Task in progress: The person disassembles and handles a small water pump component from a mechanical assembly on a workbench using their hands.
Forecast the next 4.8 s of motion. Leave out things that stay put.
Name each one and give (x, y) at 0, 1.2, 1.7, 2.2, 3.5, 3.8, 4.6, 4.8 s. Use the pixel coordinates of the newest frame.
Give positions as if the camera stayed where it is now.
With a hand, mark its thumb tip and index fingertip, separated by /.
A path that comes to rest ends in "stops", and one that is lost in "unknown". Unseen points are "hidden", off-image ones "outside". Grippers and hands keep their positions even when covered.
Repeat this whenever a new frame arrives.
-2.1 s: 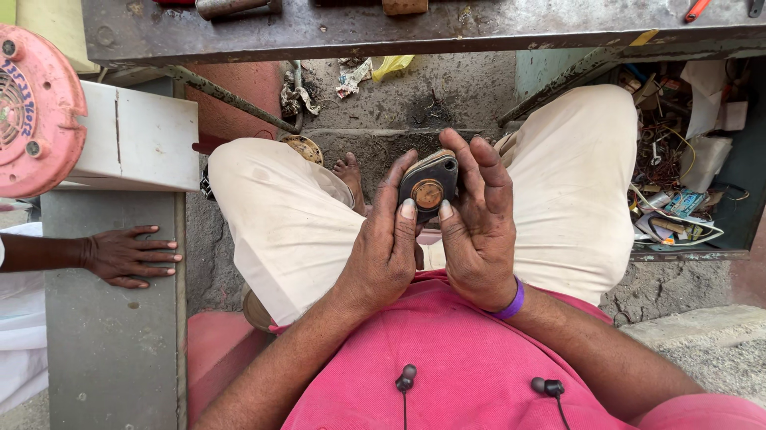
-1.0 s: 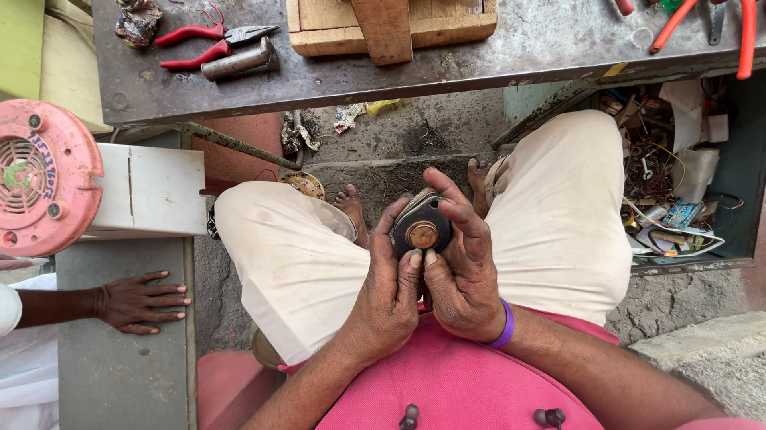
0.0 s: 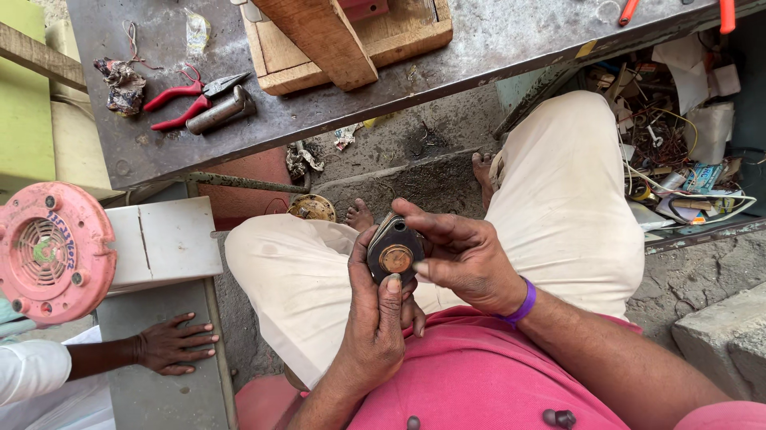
oval metal flange with hose nozzle: (391, 234) (382, 243) (380, 294) (387, 281) (377, 255) stops
black oval valve plate with copper cap: (396, 254) (417, 240) (427, 275) (413, 273) (402, 229) (395, 248) stops
left hand: (391, 277)/(371, 230) (411, 288)/(382, 240) (385, 332)/(348, 248) (417, 302)/(403, 240) (376, 263)/(371, 215) (373, 256)/(369, 214) (377, 242)/(381, 216) (385, 244)/(385, 222)
right hand: (422, 264)/(412, 217) (423, 271)/(433, 201) (424, 316)/(408, 232) (429, 318)/(411, 260) (424, 236)/(402, 214) (421, 254)/(400, 225) (406, 284)/(397, 225) (415, 286)/(401, 231)

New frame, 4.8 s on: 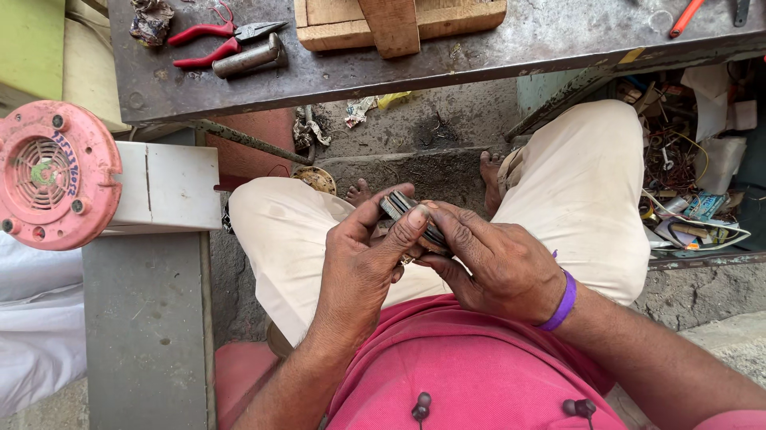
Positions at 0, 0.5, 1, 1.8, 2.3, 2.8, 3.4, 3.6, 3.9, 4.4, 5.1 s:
oval metal flange with hose nozzle: (403, 223) (406, 224) (416, 237) (417, 241) (410, 299) (408, 291) (425, 300) (425, 299) (434, 307) (427, 297) (420, 295)
black oval valve plate with copper cap: (425, 226) (427, 224) (456, 207) (458, 214) (463, 200) (448, 237) (451, 243) (448, 241) (440, 249) (426, 245) (439, 240)
thin black oval gasket: hidden hidden (426, 240) (439, 237) (447, 217) (445, 215) (443, 236) (441, 235) (435, 244) (423, 241) (436, 237)
left hand: (415, 216)/(415, 196) (423, 221)/(416, 195) (391, 228)/(411, 199) (418, 236)/(417, 202) (419, 250)/(417, 240) (425, 236)/(412, 230) (432, 243)/(431, 219) (429, 242)/(425, 221) (421, 249)/(414, 223) (410, 247)/(404, 226) (432, 300)/(387, 215)
right hand: (435, 266)/(436, 205) (431, 272)/(432, 209) (496, 201)/(466, 188) (456, 244)/(448, 230) (479, 210)/(458, 213) (471, 229)/(455, 208) (469, 240)/(457, 214) (466, 243)/(459, 214) (457, 249)/(459, 207) (433, 263)/(433, 205) (445, 255)/(428, 223)

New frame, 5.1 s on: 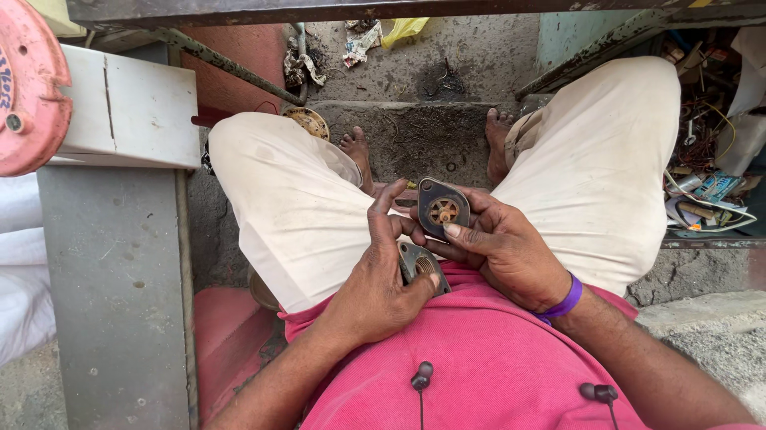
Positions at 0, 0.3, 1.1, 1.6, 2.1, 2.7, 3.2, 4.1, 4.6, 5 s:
oval metal flange with hose nozzle: (420, 268) (419, 258) (397, 244) (416, 270) (468, 257) hidden hidden outside outside outside
black oval valve plate with copper cap: (444, 210) (449, 211) (429, 253) (441, 282) (498, 262) (481, 172) (498, 104) outside outside outside
metal drawer full of scrap and wires: (716, 137) (716, 137) (716, 137) (716, 137) (716, 137) (657, 176) (699, 142) hidden hidden hidden
left hand: (433, 274)/(390, 178) (429, 281)/(375, 158) (409, 293)/(400, 158) (433, 328)/(451, 206) (472, 297)/(486, 221) (446, 165)/(480, 143) (440, 113)/(484, 107) outside outside outside
right hand: (451, 227)/(433, 190) (459, 235)/(445, 186) (438, 289)/(431, 247) (471, 318)/(454, 290) (482, 288)/(506, 240) (643, 237)/(624, 232) (664, 193)/(667, 170) outside outside outside

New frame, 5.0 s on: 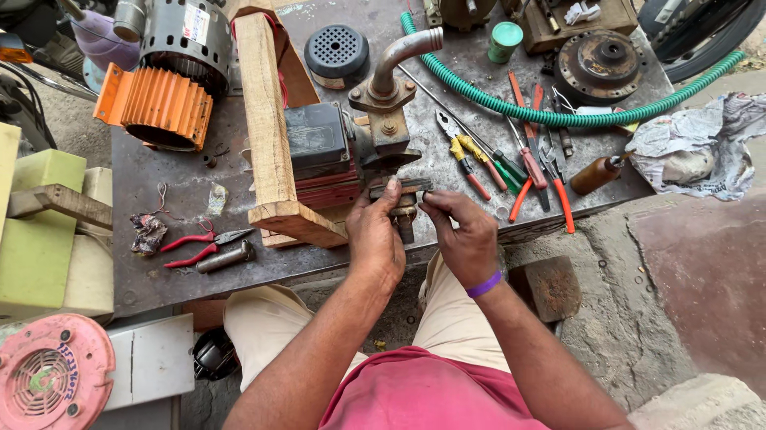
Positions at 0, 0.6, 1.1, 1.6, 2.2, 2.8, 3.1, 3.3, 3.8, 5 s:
oval metal flange with hose nozzle: (402, 211) (400, 193) (399, 190) (397, 189) (395, 185) (397, 184) (393, 188) (393, 190) (405, 183) (408, 186)
black oval valve plate with copper cap: (401, 186) (398, 169) (396, 164) (393, 165) (391, 163) (392, 165) (389, 166) (388, 169) (402, 162) (408, 165)
small metal bolt: (423, 196) (415, 181) (415, 178) (414, 173) (414, 170) (420, 179) (420, 179) (418, 176) hidden hidden
left hand: (392, 183)/(390, 177) (386, 171)/(384, 167) (386, 168)/(384, 165) (388, 170)/(384, 164) (387, 169)/(385, 163) (382, 175)/(383, 168) (381, 172)/(385, 167) (378, 173)/(384, 169) (384, 169)/(390, 168) (384, 170)/(390, 167)
right hand: (427, 206)/(432, 197) (420, 184)/(424, 176) (422, 183)/(423, 176) (416, 184)/(421, 175) (416, 186)/(415, 172) (420, 186)/(427, 178) (422, 184)/(424, 182) (423, 180)/(416, 185) (427, 174)/(419, 186) (443, 172)/(423, 183)

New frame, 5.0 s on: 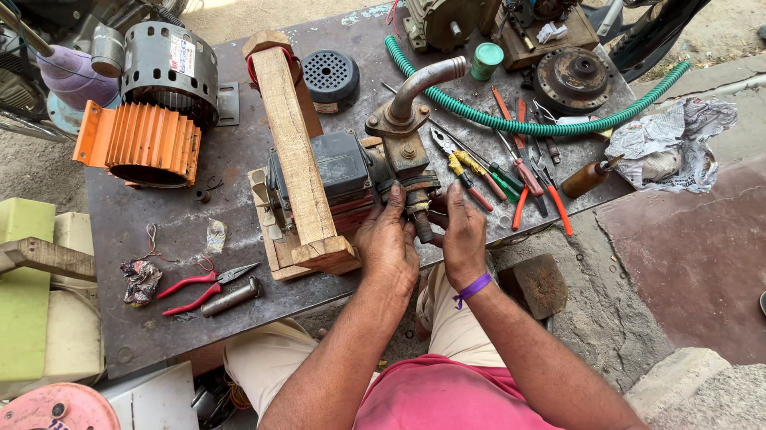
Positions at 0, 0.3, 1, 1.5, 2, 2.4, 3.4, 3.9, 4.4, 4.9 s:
green corrugated hose: (523, 128) (523, 128) (523, 128) (523, 128) (523, 128) (523, 128) (523, 128) (515, 115) (479, 122) (478, 128)
small metal bolt: hidden hidden hidden hidden hidden hidden hidden hidden (469, 89) (469, 68)
right hand: (453, 188)/(431, 200) (450, 188)/(429, 202) (449, 189)/(431, 198) (452, 189)/(436, 196) (451, 188)/(437, 201) (456, 189)/(433, 202) (469, 196)/(470, 198) (495, 120)/(501, 100) (440, 117)/(449, 94) (468, 77)/(471, 70)

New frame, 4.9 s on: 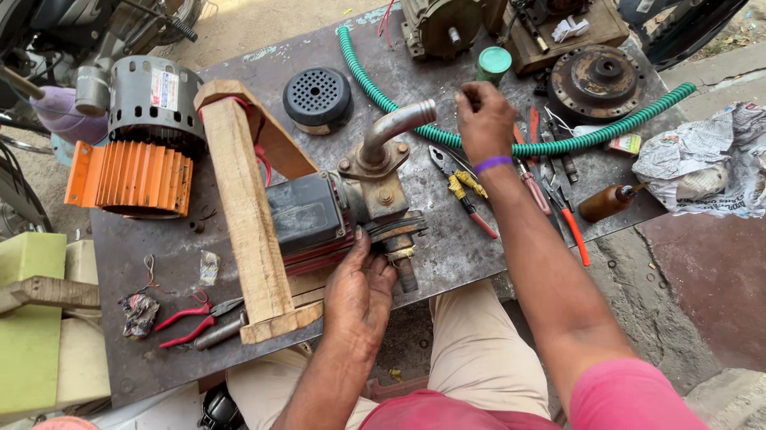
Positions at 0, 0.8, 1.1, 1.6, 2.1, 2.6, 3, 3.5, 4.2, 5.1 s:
oval metal flange with hose nozzle: (399, 247) (381, 241) (383, 247) (380, 248) (378, 246) (376, 246) (380, 247) (381, 247) (383, 252) (374, 265)
black oval valve plate with copper cap: (394, 226) (378, 228) (381, 235) (378, 236) (375, 235) (372, 235) (375, 235) (377, 236) (381, 241) (369, 254)
water pump on a wooden carrying frame: (299, 217) (291, 229) (292, 232) (294, 232) (294, 232) (290, 232) (292, 230) (293, 232) (305, 235) (284, 251)
left hand: (359, 233)/(371, 230) (358, 229)/(380, 223) (360, 232)/(380, 220) (350, 232)/(375, 224) (346, 233)/(371, 223) (343, 237)/(367, 223) (347, 236)/(372, 222) (349, 235)/(372, 224) (346, 256)/(371, 238) (274, 391)/(315, 372)
right hand: (458, 104)/(461, 96) (354, 278)/(356, 272) (353, 280)/(362, 270) (351, 274)/(363, 264) (354, 273)/(363, 261) (352, 277)/(364, 262) (352, 282)/(363, 265) (360, 277)/(371, 265) (367, 281)/(375, 265) (349, 281)/(365, 270)

